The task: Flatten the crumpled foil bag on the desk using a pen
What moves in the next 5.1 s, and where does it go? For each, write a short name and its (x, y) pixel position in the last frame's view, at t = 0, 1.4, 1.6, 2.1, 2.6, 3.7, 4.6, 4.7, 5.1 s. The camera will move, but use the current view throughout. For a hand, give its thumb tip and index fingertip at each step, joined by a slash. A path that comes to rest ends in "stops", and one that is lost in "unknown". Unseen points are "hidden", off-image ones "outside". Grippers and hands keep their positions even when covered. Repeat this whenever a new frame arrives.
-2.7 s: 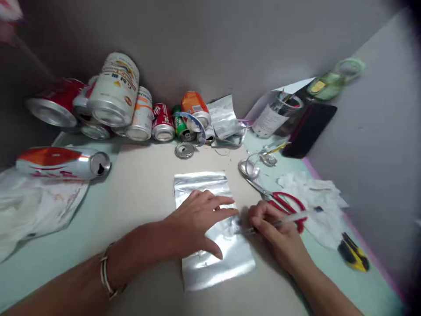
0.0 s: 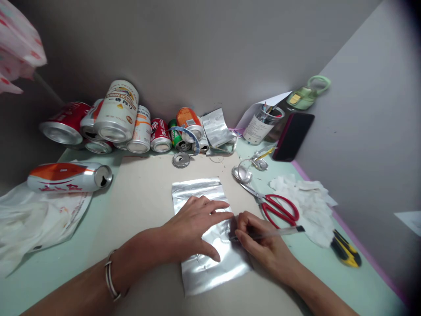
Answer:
silver foil sheet with printed back: (209, 234) (203, 229) (205, 222) (206, 231) (209, 228) (210, 241) (210, 249) stops
clear pen with black grip: (268, 233) (241, 239) (239, 234) (249, 236) (250, 229) (251, 229) (245, 238) (244, 242) (241, 247)
left hand: (225, 263)/(235, 218) (206, 204)/(213, 181) (197, 187)/(197, 172) (198, 193)/(197, 178) (198, 203)/(202, 181) (195, 206)/(196, 189) (192, 206)/(191, 193) stops
right hand: (234, 228)/(249, 242) (228, 224)/(220, 223) (227, 222)/(222, 215) (235, 215)/(233, 206) (230, 210)/(232, 201) (232, 211)/(233, 204) (226, 228)/(223, 214) (224, 232)/(218, 217) (223, 234)/(214, 226)

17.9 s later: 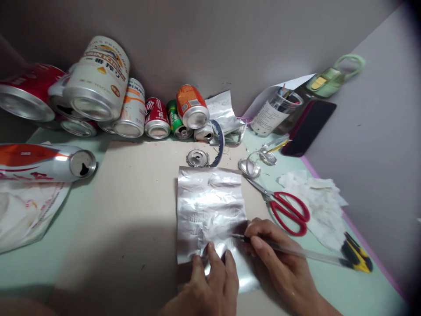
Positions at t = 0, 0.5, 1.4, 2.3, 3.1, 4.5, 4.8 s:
silver foil sheet with printed back: (212, 224) (212, 224) (212, 224) (225, 213) (235, 273) (222, 243) (222, 250)
clear pen with black grip: (289, 250) (310, 265) (306, 259) (304, 259) (337, 268) (298, 233) (301, 240)
left hand: (221, 274)/(231, 259) (221, 275)/(231, 260) (220, 270)/(229, 258) (216, 245)/(223, 237) unknown
right hand: (252, 234)/(247, 244) (278, 230)/(263, 232) (281, 232)/(261, 229) (284, 226)/(261, 228) (332, 257)/(279, 221) (268, 234)/(271, 222) (267, 237)/(269, 222)

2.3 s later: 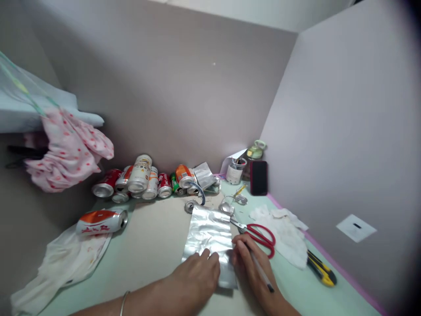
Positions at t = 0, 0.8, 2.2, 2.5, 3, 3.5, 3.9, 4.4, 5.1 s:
silver foil sheet with printed back: (210, 243) (204, 258) (210, 267) (210, 273) (204, 284) (194, 298) (189, 302) stops
clear pen with black grip: (255, 262) (265, 258) (252, 246) (254, 250) (247, 258) (258, 254) (208, 267) (207, 271) (206, 271)
left hand: (208, 274)/(215, 270) (185, 254)/(190, 242) (180, 238)/(181, 232) (178, 237)/(178, 231) (186, 256)/(185, 248) (181, 274)/(171, 263) stops
right hand: (237, 239)/(232, 248) (248, 243)/(238, 238) (233, 249)/(239, 244) (232, 250)/(237, 243) (225, 257)/(229, 250) (233, 245)/(225, 263) (186, 273)/(197, 276) (185, 277)/(195, 282) (186, 275)/(195, 281)

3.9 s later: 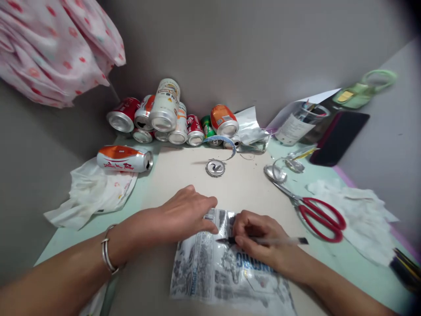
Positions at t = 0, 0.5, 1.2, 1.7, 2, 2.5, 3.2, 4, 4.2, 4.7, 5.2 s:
clear pen with black grip: (262, 241) (257, 243) (255, 242) (255, 240) (255, 240) (257, 241) (256, 241) (257, 242) (254, 240) (253, 244) (252, 246)
left hand: (213, 231)/(206, 218) (212, 230)/(206, 218) (213, 229)/(207, 217) (213, 224)/(205, 217) stops
right hand: (229, 239)/(242, 244) (226, 241)/(238, 248) (227, 237)/(238, 246) (228, 235)/(238, 244) (228, 235)/(239, 244) (228, 236)/(240, 245) (228, 237)/(240, 245) (228, 239)/(241, 246) (225, 238)/(236, 246) (224, 241)/(231, 249) (225, 244)/(230, 250)

